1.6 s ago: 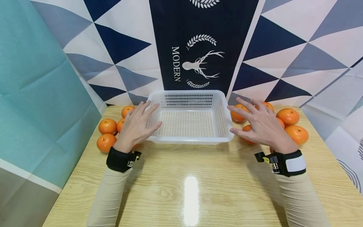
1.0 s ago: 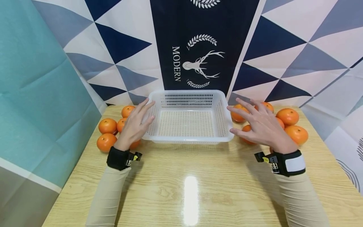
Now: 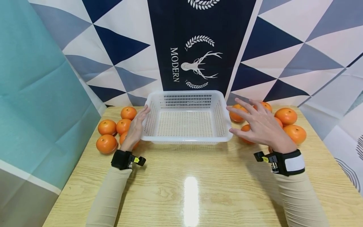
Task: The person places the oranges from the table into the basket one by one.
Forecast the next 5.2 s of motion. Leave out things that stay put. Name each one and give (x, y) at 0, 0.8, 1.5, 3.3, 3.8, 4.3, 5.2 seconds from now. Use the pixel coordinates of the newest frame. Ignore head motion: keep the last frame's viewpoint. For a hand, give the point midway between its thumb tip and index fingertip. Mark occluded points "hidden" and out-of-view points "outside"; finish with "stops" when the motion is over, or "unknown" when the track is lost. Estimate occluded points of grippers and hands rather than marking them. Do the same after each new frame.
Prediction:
orange: (248, 134) (248, 134) (248, 134) (248, 135) (248, 135) (250, 132) (253, 109)
right hand: (236, 119) (244, 118) (256, 124) (269, 110) (274, 112) (250, 141) (254, 112)

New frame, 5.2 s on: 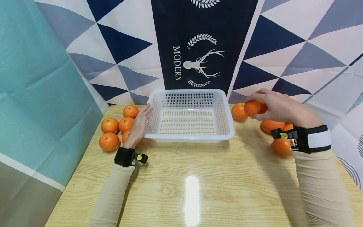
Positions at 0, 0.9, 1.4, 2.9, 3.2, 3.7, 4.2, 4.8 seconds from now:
orange: (255, 108) (230, 96) (207, 95) (169, 97) (167, 100) (165, 105) (165, 109) (164, 110)
right hand: (256, 110) (231, 98) (208, 98) (172, 99) (169, 102) (168, 107) (167, 110) (165, 110)

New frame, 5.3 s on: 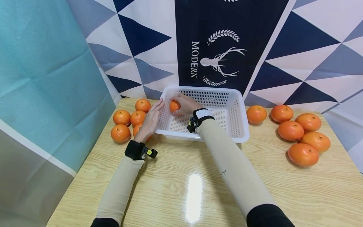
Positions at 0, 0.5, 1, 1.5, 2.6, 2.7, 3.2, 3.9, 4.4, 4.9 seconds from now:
right hand: (178, 107) (176, 106) (179, 98) (188, 94) (237, 87) (242, 88) (263, 90) (260, 105) (256, 112) (256, 114)

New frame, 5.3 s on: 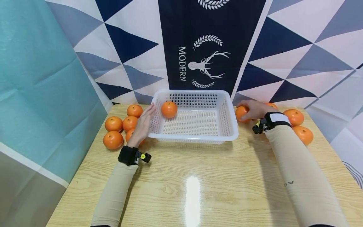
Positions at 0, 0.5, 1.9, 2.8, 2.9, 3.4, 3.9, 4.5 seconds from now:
orange: (243, 113) (246, 110) (232, 91) (202, 97) (199, 99) (195, 101) (193, 101) (191, 102)
right hand: (244, 114) (247, 111) (234, 92) (204, 99) (202, 100) (198, 102) (195, 102) (193, 103)

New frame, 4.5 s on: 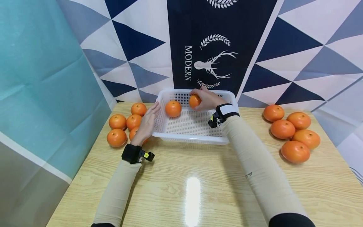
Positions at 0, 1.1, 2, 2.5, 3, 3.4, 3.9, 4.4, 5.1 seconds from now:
orange: (196, 102) (194, 109) stops
right hand: (198, 103) (196, 111) (197, 108) (202, 98) (209, 97) (226, 97) (247, 98) (265, 102) (274, 106)

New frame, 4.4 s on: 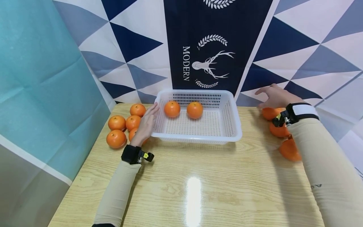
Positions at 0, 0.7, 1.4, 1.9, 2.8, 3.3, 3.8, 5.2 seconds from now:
orange: (272, 112) (272, 112) (272, 112) (269, 113) (270, 112) (270, 110) (271, 100) (258, 86)
right hand: (263, 101) (272, 105) (270, 109) (270, 113) (270, 113) (270, 111) (271, 101) (260, 87)

